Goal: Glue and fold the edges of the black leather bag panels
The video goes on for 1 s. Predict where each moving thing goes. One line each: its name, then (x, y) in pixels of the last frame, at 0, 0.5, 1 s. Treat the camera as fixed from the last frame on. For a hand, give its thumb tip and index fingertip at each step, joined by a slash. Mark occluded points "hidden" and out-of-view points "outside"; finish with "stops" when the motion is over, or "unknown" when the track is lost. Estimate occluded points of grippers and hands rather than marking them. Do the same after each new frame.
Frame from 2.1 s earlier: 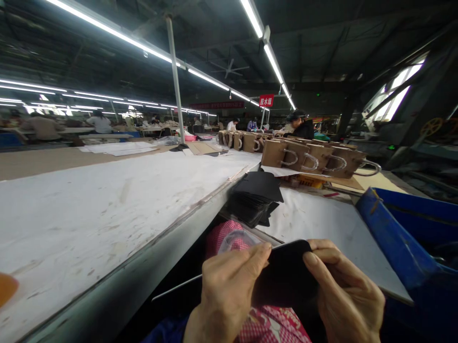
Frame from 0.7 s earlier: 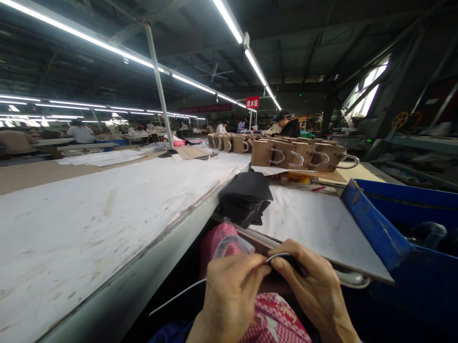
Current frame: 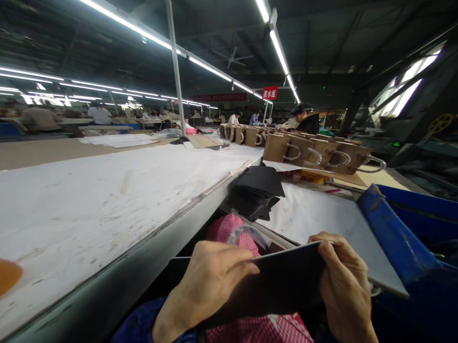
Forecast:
black leather bag panel with handle: (268, 286) (289, 287) (279, 283)
left hand: (259, 265)/(257, 271) (288, 251)/(290, 269) (301, 247)/(285, 262)
right hand: (319, 239)/(316, 243) (325, 256)/(322, 260) unknown

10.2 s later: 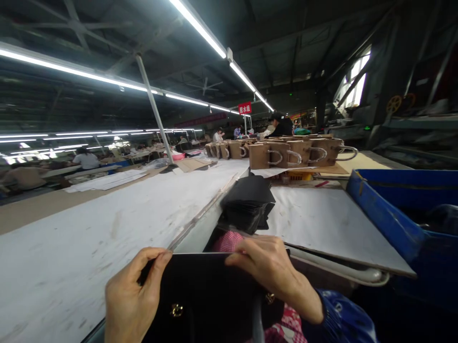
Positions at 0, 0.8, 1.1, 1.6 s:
black leather bag panel with handle: (218, 300) (244, 297) (281, 262) outside
left hand: (169, 252)/(168, 257) (188, 234)/(188, 235) unknown
right hand: (229, 259)/(241, 259) (293, 285)/(292, 293) (362, 241)/(358, 251) outside

